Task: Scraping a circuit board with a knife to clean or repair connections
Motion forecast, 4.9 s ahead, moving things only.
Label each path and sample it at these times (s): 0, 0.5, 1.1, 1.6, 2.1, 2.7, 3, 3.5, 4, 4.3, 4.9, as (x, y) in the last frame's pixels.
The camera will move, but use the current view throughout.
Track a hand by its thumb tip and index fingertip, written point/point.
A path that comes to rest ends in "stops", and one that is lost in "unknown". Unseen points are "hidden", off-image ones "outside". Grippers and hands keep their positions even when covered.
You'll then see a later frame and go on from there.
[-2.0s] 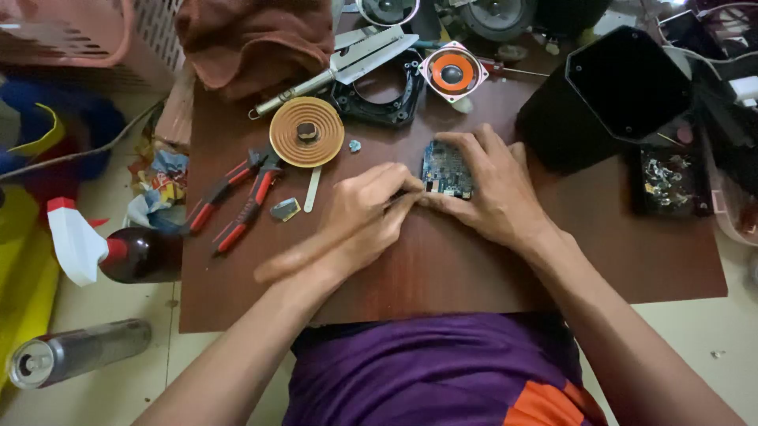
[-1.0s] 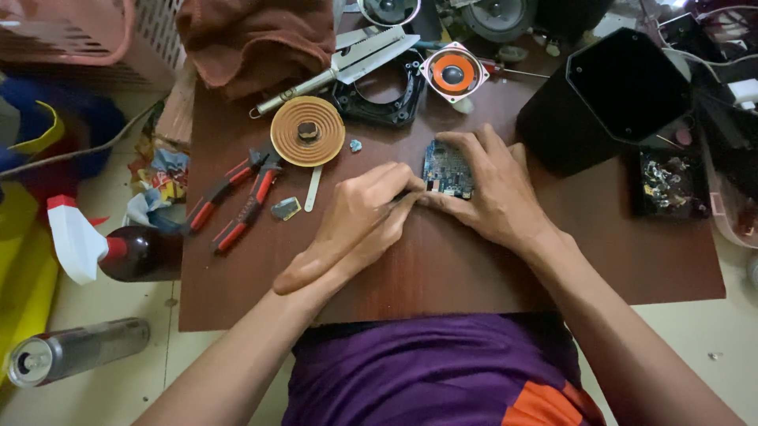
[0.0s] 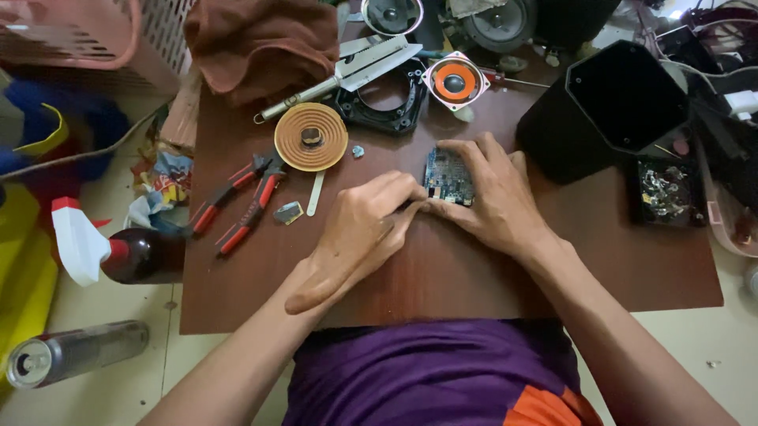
wooden-handled knife: (359, 251) (348, 214) (317, 168) (318, 173) (319, 185) (329, 177) stops
left hand: (419, 204)/(419, 205) (422, 191)/(424, 188) (400, 156)/(399, 174) (407, 167)/(400, 152) (397, 181)/(406, 168) (418, 174)/(427, 161) (418, 170)/(422, 163) stops
right hand: (427, 211)/(438, 143) (424, 207)/(438, 145) (430, 200)/(448, 132) (427, 201)/(444, 140) (429, 196)/(445, 139) stops

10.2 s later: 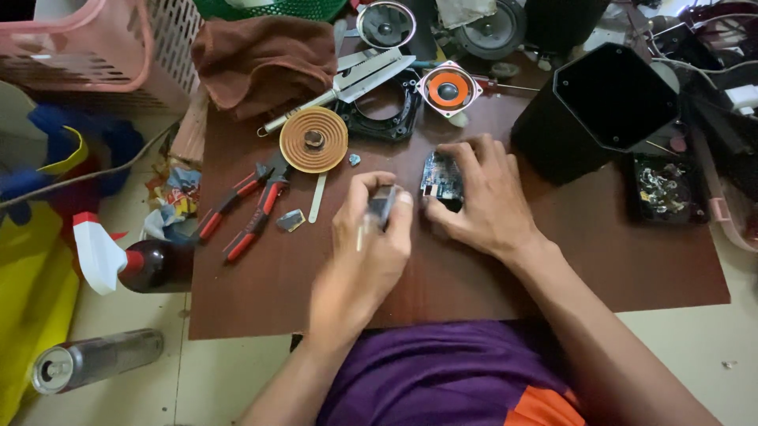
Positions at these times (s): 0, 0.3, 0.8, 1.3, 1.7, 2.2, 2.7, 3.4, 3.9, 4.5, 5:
wooden-handled knife: (370, 222) (356, 239) (385, 249) (391, 238) (391, 238) (389, 240) (378, 236) (335, 170) (339, 186) (348, 213) (337, 191)
left hand: (398, 194)/(392, 182) (401, 196)/(389, 168) (419, 204)/(419, 203) (417, 202)/(415, 202) (423, 201)/(420, 199) (419, 202)/(418, 201) (419, 200)/(418, 197) (418, 187)/(410, 176) (415, 191)/(418, 184) (415, 198)/(418, 196) (415, 193)/(418, 190)

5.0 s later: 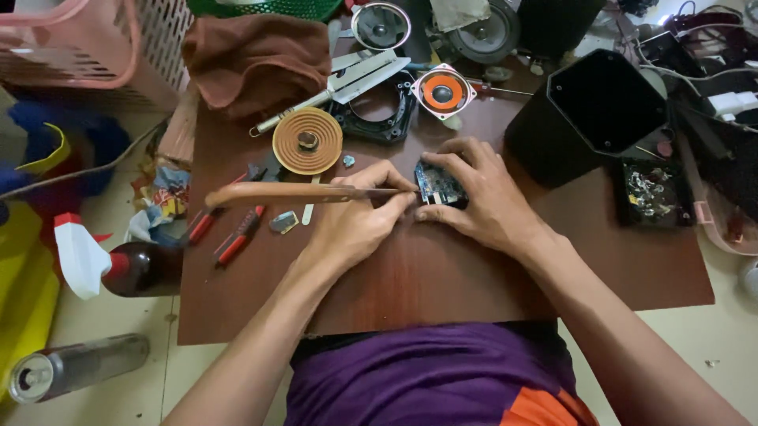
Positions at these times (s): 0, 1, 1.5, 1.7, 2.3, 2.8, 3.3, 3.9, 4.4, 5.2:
wooden-handled knife: (332, 193) (334, 162) (329, 163) (331, 180) (329, 171) (330, 178) (322, 185) (382, 273) (420, 269) (410, 259)
left hand: (410, 195)/(413, 192) (409, 197)/(415, 192) (409, 193)/(412, 187) (411, 196)/(413, 192) (412, 198)/(417, 192) (407, 191)/(410, 185) (399, 182)/(398, 175) (419, 209)/(423, 195) (413, 219)/(428, 213) (407, 221)/(421, 216)
right hand: (415, 219)/(422, 157) (414, 219)/(422, 158) (415, 219)/(421, 159) (413, 220)/(421, 159) (415, 218)/(423, 159) (413, 215)/(420, 156) (418, 197)/(437, 148) (426, 205)/(422, 160) (425, 207)/(438, 153) (418, 213)/(455, 177)

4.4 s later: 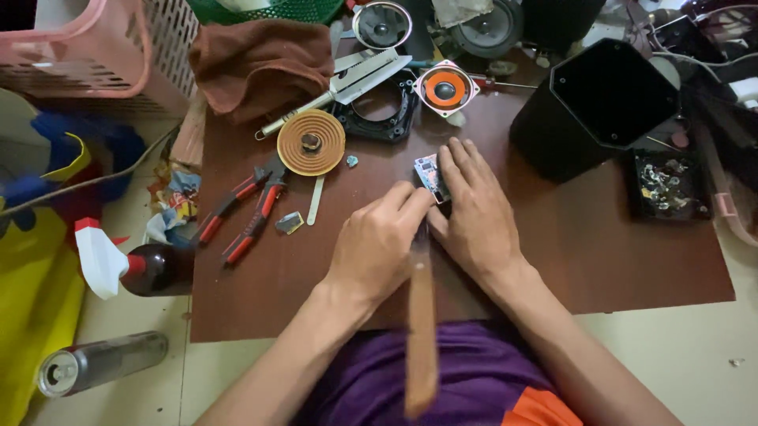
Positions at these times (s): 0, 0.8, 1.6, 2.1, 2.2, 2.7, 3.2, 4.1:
wooden-handled knife: (422, 267) (412, 257) (411, 278) (418, 257) (417, 254) (422, 235) stops
small blue circuit board: (434, 179) (444, 192) (446, 191) stops
left hand: (414, 217)/(429, 211) (409, 220)/(422, 214) (403, 224)/(424, 223) (398, 224)/(424, 217) (404, 225)/(423, 217) (400, 217)/(426, 206) (408, 216)/(421, 209) (409, 214)/(418, 209)
right hand: (429, 205)/(441, 150) (422, 211)/(458, 174) (418, 207)/(454, 170) (441, 209)/(458, 174) (445, 210)/(456, 173) (434, 207)/(457, 177) stops

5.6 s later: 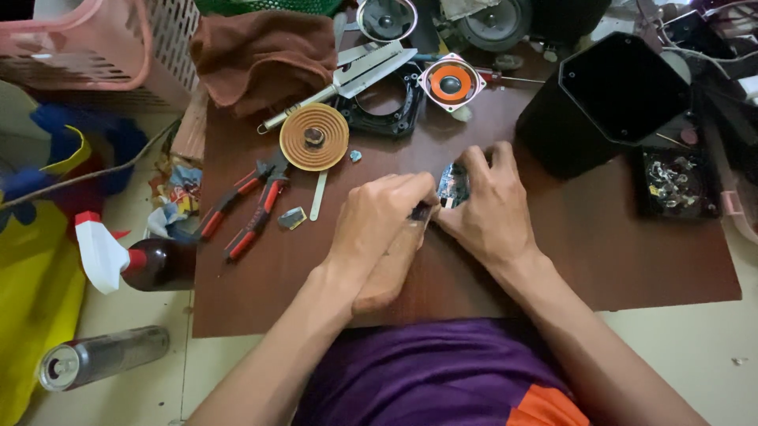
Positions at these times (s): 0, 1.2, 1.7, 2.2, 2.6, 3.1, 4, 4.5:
wooden-handled knife: (409, 233) (326, 183) (333, 151) (337, 133) (345, 119) (349, 115) (356, 108) (357, 103)
left hand: (420, 214)/(419, 197) (417, 190)/(412, 183) (418, 191)/(415, 187) (418, 178)/(421, 182) (417, 168)/(414, 182) (415, 166)/(410, 185) (416, 169)/(418, 184) (414, 171)/(417, 177)
right hand: (436, 203)/(461, 172) (434, 225)/(456, 155) (433, 212)/(439, 154) (429, 214)/(437, 152) (425, 214)/(439, 151) stops

